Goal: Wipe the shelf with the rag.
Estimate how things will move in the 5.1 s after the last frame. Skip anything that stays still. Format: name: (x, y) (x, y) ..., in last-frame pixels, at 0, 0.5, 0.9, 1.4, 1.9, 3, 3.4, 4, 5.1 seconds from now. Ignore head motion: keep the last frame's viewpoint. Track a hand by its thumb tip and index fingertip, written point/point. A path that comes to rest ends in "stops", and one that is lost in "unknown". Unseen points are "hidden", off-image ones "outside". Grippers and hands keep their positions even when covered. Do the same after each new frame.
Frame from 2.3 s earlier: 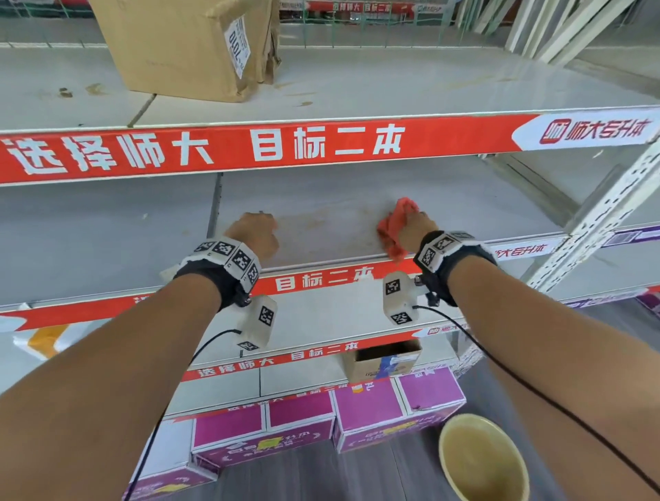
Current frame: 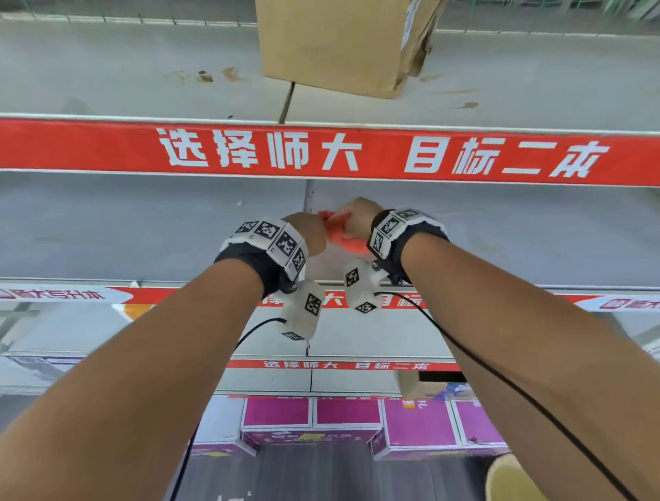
red rag: (339, 230) (409, 218) (426, 226) (448, 237) (402, 233) (343, 283) (386, 244) (338, 272) (452, 268)
left hand: (311, 233)/(314, 227) (311, 241)/(317, 239) (306, 235)/(310, 231) (313, 247)/(315, 239) (270, 241)/(276, 230) (294, 249)/(301, 234) (278, 253)/(290, 230) (291, 250)/(306, 232) (378, 263)/(393, 237)
right hand: (334, 228)/(332, 237) (403, 212)/(403, 223) unknown

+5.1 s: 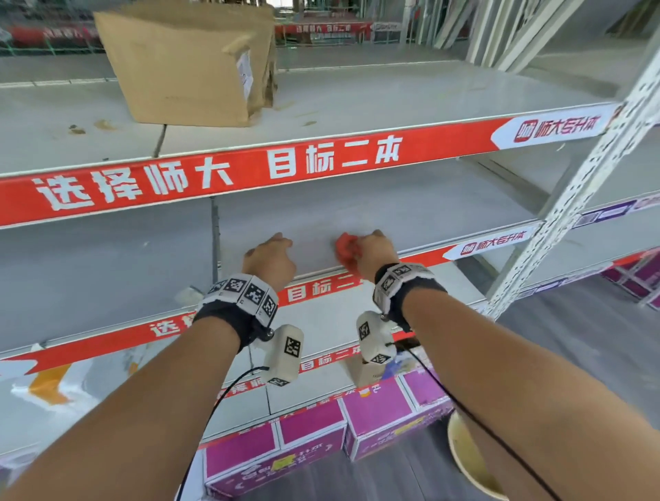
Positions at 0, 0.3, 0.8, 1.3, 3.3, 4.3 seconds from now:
red rag: (346, 251) (426, 232) (351, 237) (402, 221) (251, 217) (416, 186)
left hand: (281, 260)/(291, 236) (310, 251)/(316, 228) (306, 241)/(311, 220) (401, 225)/(397, 201) (261, 241)/(266, 243) (428, 202)/(426, 204)
right hand: (353, 257)/(345, 256) (427, 229)/(435, 235) (352, 229)/(351, 244) (415, 212)/(404, 206) (376, 222)/(363, 224) (512, 218)/(487, 209)

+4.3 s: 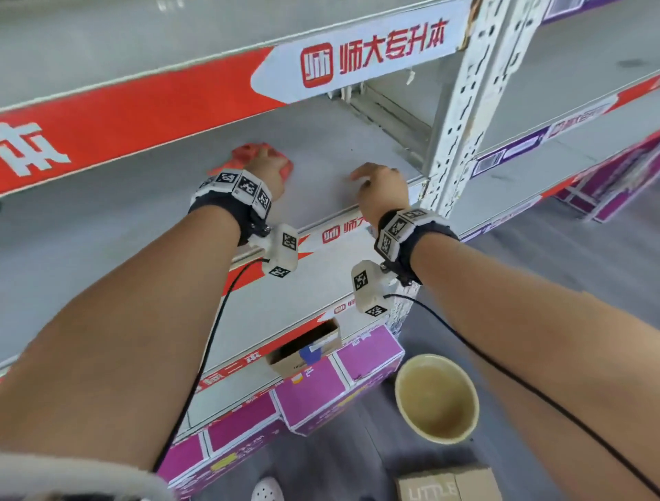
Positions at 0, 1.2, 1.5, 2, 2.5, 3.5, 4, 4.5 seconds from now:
red rag: (253, 159) (308, 192) (257, 208) (154, 253) outside outside outside outside
left hand: (273, 180)/(277, 180) (281, 207)/(295, 190) (220, 230)/(241, 213) outside/(15, 301) outside outside outside outside
right hand: (375, 187)/(348, 178) (297, 200)/(312, 172) (240, 231)/(252, 199) (140, 282)/(148, 248) outside outside outside outside

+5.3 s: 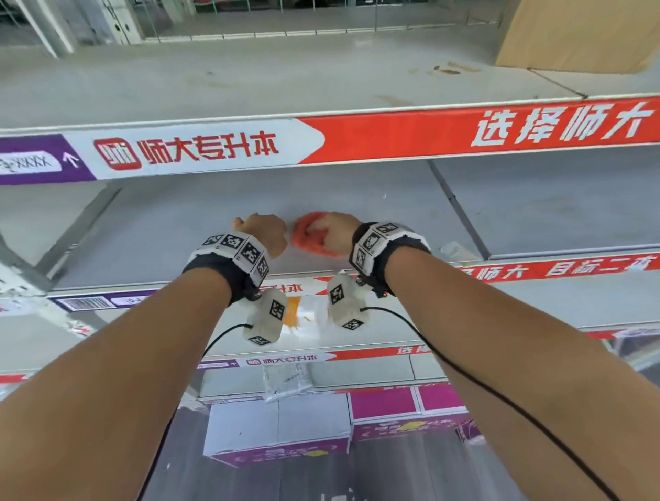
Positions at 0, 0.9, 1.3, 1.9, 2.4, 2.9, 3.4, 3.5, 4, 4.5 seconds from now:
red rag: (309, 233) (397, 190) (320, 220) (382, 209) (216, 249) (317, 243) (311, 227) (285, 223) (110, 244) (253, 244)
left hand: (271, 235)/(281, 231) (283, 231)/(282, 237) (287, 237)/(285, 238) (281, 249)/(288, 244) (181, 252)/(193, 217) (303, 235)/(313, 221) (324, 248)/(339, 232) (292, 246)/(314, 228) (123, 264)/(134, 245) (269, 266)/(285, 244)
right hand: (315, 243)/(305, 235) (385, 194)/(385, 197) (331, 228)/(320, 223) (387, 221)/(376, 214) (233, 267)/(220, 269) (306, 245)/(306, 243) (375, 235)/(360, 218) (364, 234)/(350, 216) (259, 244)/(243, 224) (307, 245)/(293, 222)

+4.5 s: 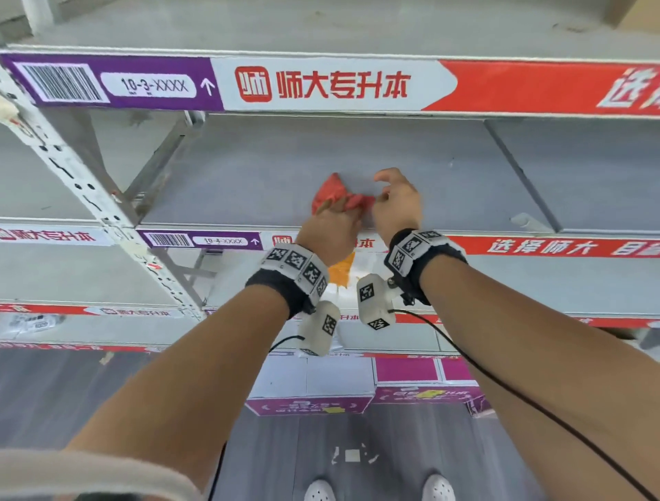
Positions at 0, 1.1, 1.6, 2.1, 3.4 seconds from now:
red rag: (337, 195) (373, 190) (345, 161) (230, 156) (234, 152)
left hand: (353, 218)/(367, 198) (377, 217)/(375, 205) (336, 171)/(339, 160) (255, 171)/(228, 156) (261, 153)/(254, 156)
right hand: (390, 201)/(375, 178) (417, 197)/(403, 176) (429, 176)/(414, 157) (371, 173)/(355, 159) (335, 162)/(323, 154)

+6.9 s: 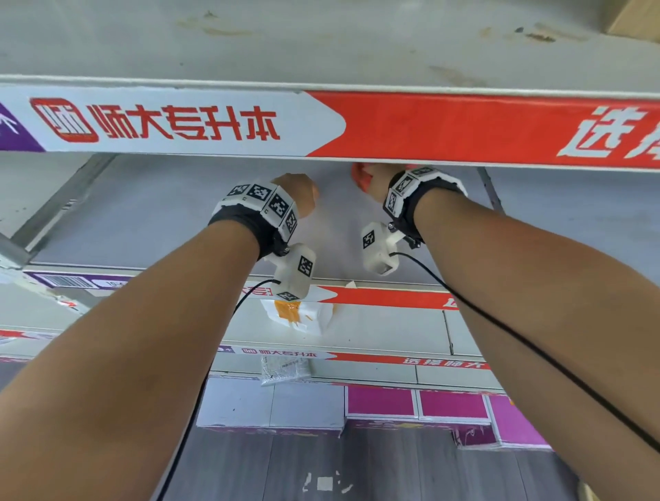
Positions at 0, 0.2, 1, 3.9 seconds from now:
red rag: hidden hidden (367, 232) (437, 188)
left hand: (297, 200)/(308, 195) (295, 199)/(308, 192) (253, 233)/(279, 222) (383, 211)/(388, 207)

